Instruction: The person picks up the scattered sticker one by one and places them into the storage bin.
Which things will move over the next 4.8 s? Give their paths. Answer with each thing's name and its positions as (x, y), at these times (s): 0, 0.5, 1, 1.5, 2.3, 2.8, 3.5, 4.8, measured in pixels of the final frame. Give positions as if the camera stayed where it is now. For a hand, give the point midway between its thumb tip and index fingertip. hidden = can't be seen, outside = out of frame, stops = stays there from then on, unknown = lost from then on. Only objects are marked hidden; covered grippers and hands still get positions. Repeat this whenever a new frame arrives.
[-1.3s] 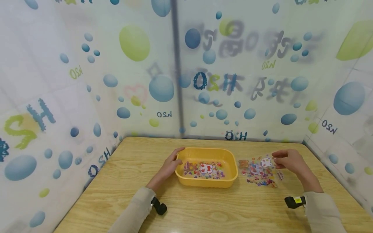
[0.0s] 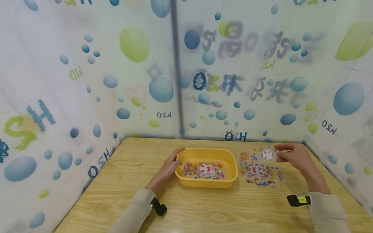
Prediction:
clear sticker sheet with brown bear and white bunny: (258, 155) (254, 152) (255, 147) (245, 140) (211, 150) (198, 160) (196, 162) (200, 166)
right hand: (273, 150) (269, 145) (270, 140) (258, 134) (220, 140) (204, 146) (201, 149) (207, 155)

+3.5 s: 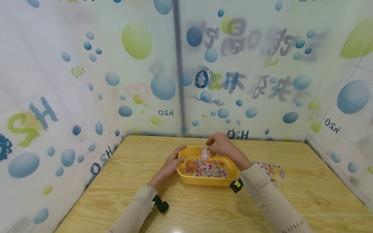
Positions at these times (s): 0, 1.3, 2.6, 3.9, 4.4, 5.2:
clear sticker sheet with brown bear and white bunny: (198, 161) (201, 164) (202, 164) (205, 165) (205, 167) (205, 168)
right hand: (203, 147) (209, 154) (212, 153) (216, 156) (216, 159) (217, 162)

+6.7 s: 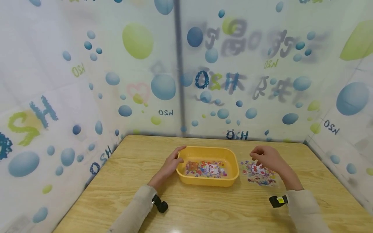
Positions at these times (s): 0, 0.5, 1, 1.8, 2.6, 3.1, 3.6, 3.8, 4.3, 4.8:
right hand: (246, 156) (261, 163) (262, 171) (262, 173) (262, 169) stops

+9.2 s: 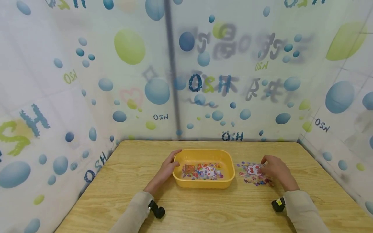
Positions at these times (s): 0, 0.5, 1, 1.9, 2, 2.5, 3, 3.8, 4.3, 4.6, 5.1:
clear sticker sheet with white cat and red bow: (256, 170) (255, 170) (256, 170) (256, 170) (256, 169) (255, 170) (255, 167) (258, 154) (255, 147) (252, 146) (247, 144)
right hand: (258, 167) (263, 170) (262, 171) (260, 170) (259, 170) (266, 167) (268, 161) (271, 148) (271, 143) (269, 141) (265, 141)

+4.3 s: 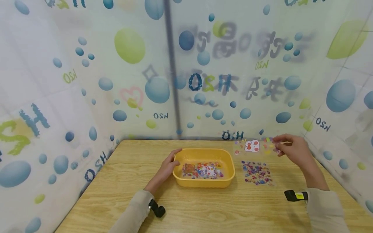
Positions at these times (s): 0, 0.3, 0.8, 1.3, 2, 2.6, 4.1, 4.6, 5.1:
clear sticker sheet with white cat and red bow: (255, 146) (252, 145) (247, 144) (246, 145) (245, 146) (245, 147) stops
right hand: (272, 142) (269, 141) (265, 140) (263, 141) (262, 142) stops

